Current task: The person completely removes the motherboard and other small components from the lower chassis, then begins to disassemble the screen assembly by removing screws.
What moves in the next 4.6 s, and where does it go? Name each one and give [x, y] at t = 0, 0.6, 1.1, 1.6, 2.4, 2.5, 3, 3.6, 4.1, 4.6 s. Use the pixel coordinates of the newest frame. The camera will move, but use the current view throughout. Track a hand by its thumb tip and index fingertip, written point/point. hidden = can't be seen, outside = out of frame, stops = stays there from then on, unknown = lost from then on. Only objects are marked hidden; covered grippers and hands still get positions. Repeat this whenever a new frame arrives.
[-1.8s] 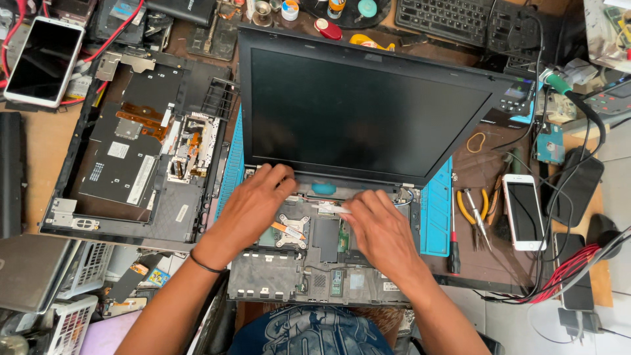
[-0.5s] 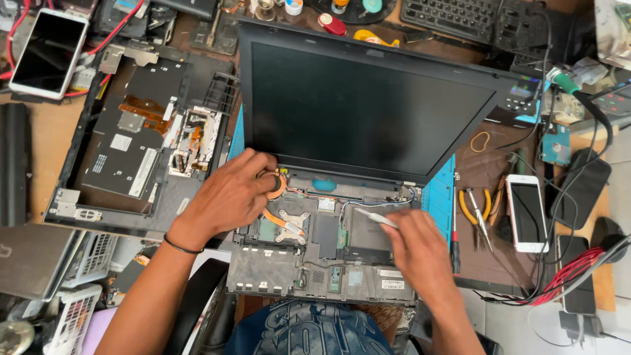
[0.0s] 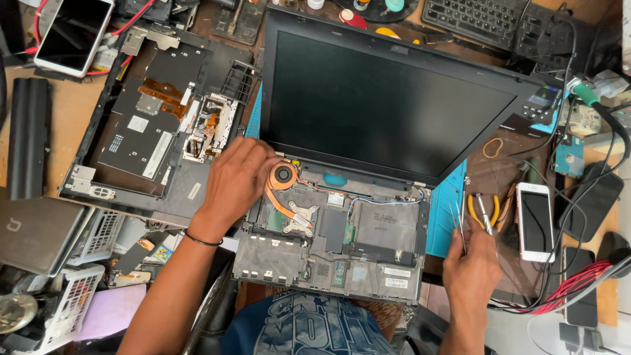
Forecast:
silver tweezers: [458, 225] [445, 209] [451, 214] [458, 220] stops
left hand: [280, 162]/[267, 168] [290, 185]/[291, 190] [311, 186]/[313, 187] [304, 187]/[307, 183] [308, 190]/[307, 188] [314, 190]/[309, 189] [323, 194]/[326, 187] [345, 201]/[336, 201] [336, 191]/[337, 192] [332, 182]/[345, 163]
right hand: [459, 241]/[472, 223] [442, 222]/[451, 211] [427, 213]/[429, 203] [343, 206]/[351, 208] [334, 199]/[341, 195] [336, 199]/[344, 197] [365, 196]/[369, 195] [365, 207]/[376, 213] [360, 207]/[368, 208] [352, 197]/[348, 199]

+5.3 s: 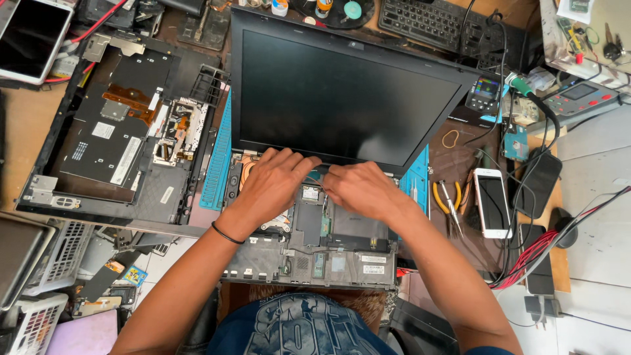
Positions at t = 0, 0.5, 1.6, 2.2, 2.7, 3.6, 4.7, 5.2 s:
left hand: [304, 180]/[315, 170] [305, 179]/[316, 169] [305, 186]/[307, 188] [311, 189]/[309, 189] [312, 188]/[310, 184] [313, 193]/[313, 189] stops
right hand: [335, 194]/[340, 197] [331, 198]/[335, 196] [340, 187]/[343, 186] [340, 201]/[340, 199] [336, 201]/[335, 194] [337, 195]/[338, 197] [339, 206]/[347, 205] [332, 204]/[336, 200]

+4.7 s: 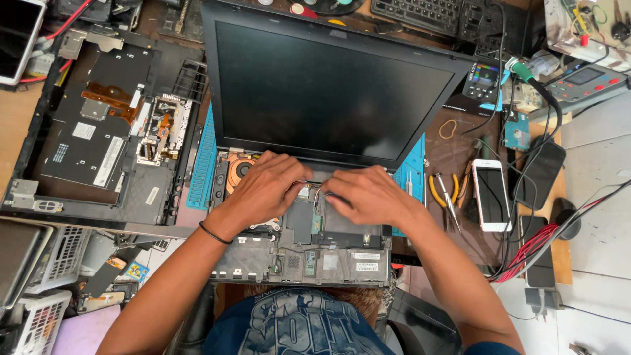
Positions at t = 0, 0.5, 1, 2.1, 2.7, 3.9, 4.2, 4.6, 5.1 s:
black laptop with exposed chassis: [312, 152] [312, 152] [312, 152] [312, 152] [312, 152] [313, 163] [316, 175] [300, 245] [300, 256]
left hand: [305, 190]/[301, 191] [304, 192]/[302, 189] [308, 195]/[307, 192] [308, 203]/[313, 199] [299, 204]/[311, 191] [172, 263]/[215, 228] [193, 276]/[204, 248] [161, 327]/[184, 315] [182, 312]/[202, 304]
right hand: [328, 205]/[338, 203] [322, 202]/[326, 198] [328, 201]/[327, 194] [345, 211]/[337, 198] [332, 200]/[335, 201] [423, 120]/[417, 111] [437, 132]/[434, 122] [405, 190]/[405, 188] [391, 203]/[392, 203]

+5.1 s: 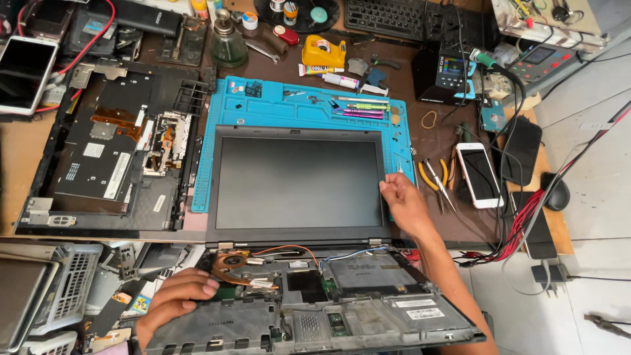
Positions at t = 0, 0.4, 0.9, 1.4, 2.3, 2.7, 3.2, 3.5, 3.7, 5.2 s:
black laptop with exposed chassis: [301, 247] [304, 230] [303, 223] [301, 214] [304, 203] [300, 201] [302, 199] [300, 201] [300, 200] [306, 196]
left hand: [190, 306]/[209, 298] [189, 288]/[201, 270] [187, 277]/[200, 247] [185, 215]/[199, 208] [200, 174]/[213, 173] [199, 181]/[207, 189] [199, 182]/[216, 176] [198, 183]/[211, 183] [197, 183]/[205, 189] [149, 154]/[218, 171]
right hand: [383, 190]/[384, 191] [385, 178]/[392, 176] [407, 171]/[402, 161] [433, 223]/[435, 195] [320, 233]/[323, 220] [319, 220]/[322, 218] [326, 221]/[322, 228] [323, 233]/[325, 241] [318, 233]/[324, 239] [314, 245]/[312, 246]

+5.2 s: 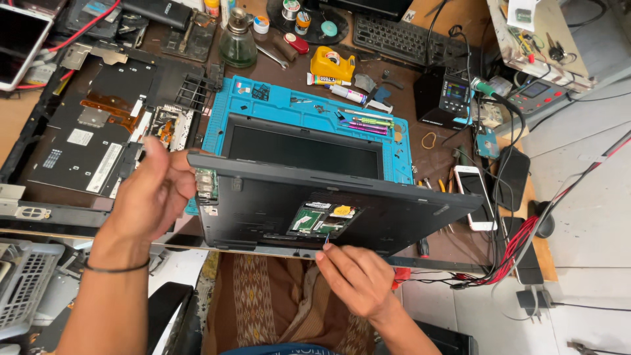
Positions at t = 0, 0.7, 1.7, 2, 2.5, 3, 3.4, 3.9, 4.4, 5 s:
left hand: [151, 146]/[222, 172] [323, 214]/[329, 226] [329, 209]/[312, 216] [329, 205]/[315, 212] [326, 203]/[321, 204] [296, 208]/[333, 203] [305, 185]/[321, 165] [159, 162]/[207, 158] [259, 224]/[191, 171] [282, 224]/[150, 177]
right hand: [323, 258]/[321, 260] [322, 254]/[322, 237] [329, 239]/[344, 257] [327, 243]/[337, 252] [324, 246]/[336, 251] [323, 244]/[334, 249] [432, 257]/[452, 247] [442, 228]/[445, 204] [402, 246]/[428, 210] [431, 234]/[446, 193]

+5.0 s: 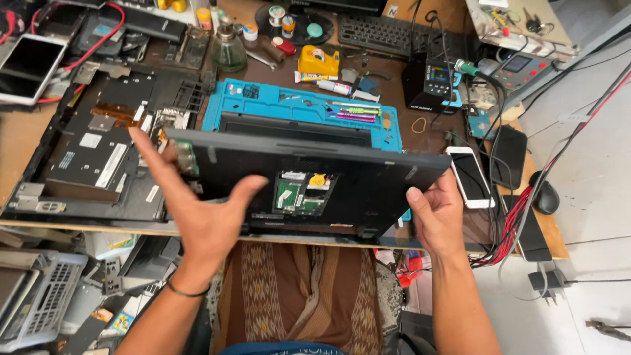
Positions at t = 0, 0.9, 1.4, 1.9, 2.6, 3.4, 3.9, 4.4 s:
black laptop with exposed chassis: [301, 182] [302, 169] [301, 156] [305, 164] [300, 176] [297, 163] [292, 179] [296, 177]
narrow black laptop speaker: hidden hidden [386, 174] [386, 174] [374, 192] [377, 178] [386, 188] [394, 207]
left hand: [261, 186]/[139, 144] [154, 195]/[192, 178] [166, 228]/[205, 215] [212, 248]/[191, 207] [226, 272]/[197, 225] [228, 249]/[197, 211] [230, 254]/[198, 214] [233, 269]/[201, 215]
right hand: [411, 196]/[425, 159] [484, 225]/[433, 202] [440, 237]/[418, 220] [445, 257]/[400, 209] [376, 217]/[385, 202] [374, 197]/[384, 189] [380, 208]/[395, 211] [388, 228]/[389, 224]

